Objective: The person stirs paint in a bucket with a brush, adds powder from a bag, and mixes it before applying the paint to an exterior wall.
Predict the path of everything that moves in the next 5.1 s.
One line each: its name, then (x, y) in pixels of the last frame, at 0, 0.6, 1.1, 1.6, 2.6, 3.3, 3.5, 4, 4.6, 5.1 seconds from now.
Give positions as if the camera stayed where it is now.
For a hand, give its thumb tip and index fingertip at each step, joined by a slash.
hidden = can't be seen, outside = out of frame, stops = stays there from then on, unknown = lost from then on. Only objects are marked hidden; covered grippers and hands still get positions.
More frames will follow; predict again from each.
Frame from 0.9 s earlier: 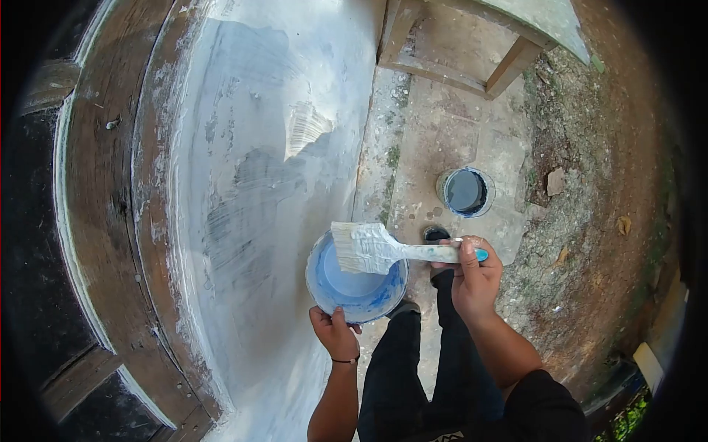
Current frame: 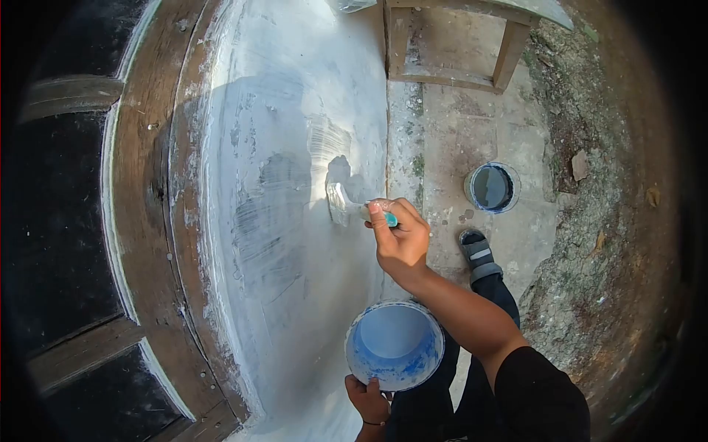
white paintbrush with teal handle tip: (356, 209) (455, 316) (408, 297) (393, 296) (387, 211) (379, 210) (382, 219) (424, 351) (370, 288) (393, 265)
small bucket of light blue paint: (395, 345) (388, 341) (392, 302) (387, 297) (383, 324) (396, 340) (388, 348) (380, 337) (368, 304) (385, 281)
left hand: (373, 377)/(365, 374) (363, 370)/(354, 368) (362, 344)/(351, 340) (364, 336)/(355, 336) (366, 357)/(358, 354) (375, 371)/(365, 367) (367, 381)/(358, 376) (356, 369)/(348, 366) (351, 345)/(340, 344) (369, 317)/(361, 319)
right hand: (372, 210)/(372, 207) (545, 291)/(525, 292) (416, 310)/(415, 303) (410, 308)/(411, 303) (437, 201)/(427, 202) (394, 203)/(390, 204) (420, 215)/(413, 214) (504, 351)/(493, 346) (379, 299)/(378, 292) (407, 273)/(406, 266)

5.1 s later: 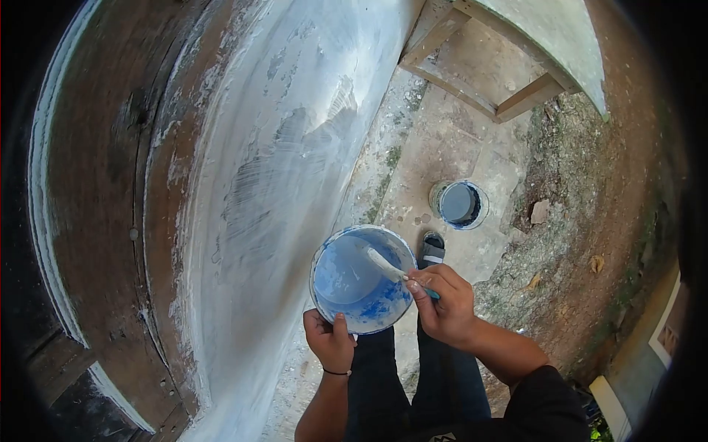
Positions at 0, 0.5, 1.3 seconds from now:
white paintbrush with teal handle tip: (396, 274) (406, 267) (370, 218)
small bucket of light blue paint: (363, 278) (345, 301) (347, 332)
left hand: (339, 312)/(330, 312) (321, 330)/(315, 327) (327, 359)/(317, 352)
right hand: (408, 286)/(411, 279) (468, 265)/(455, 262) (398, 221)/(390, 218)

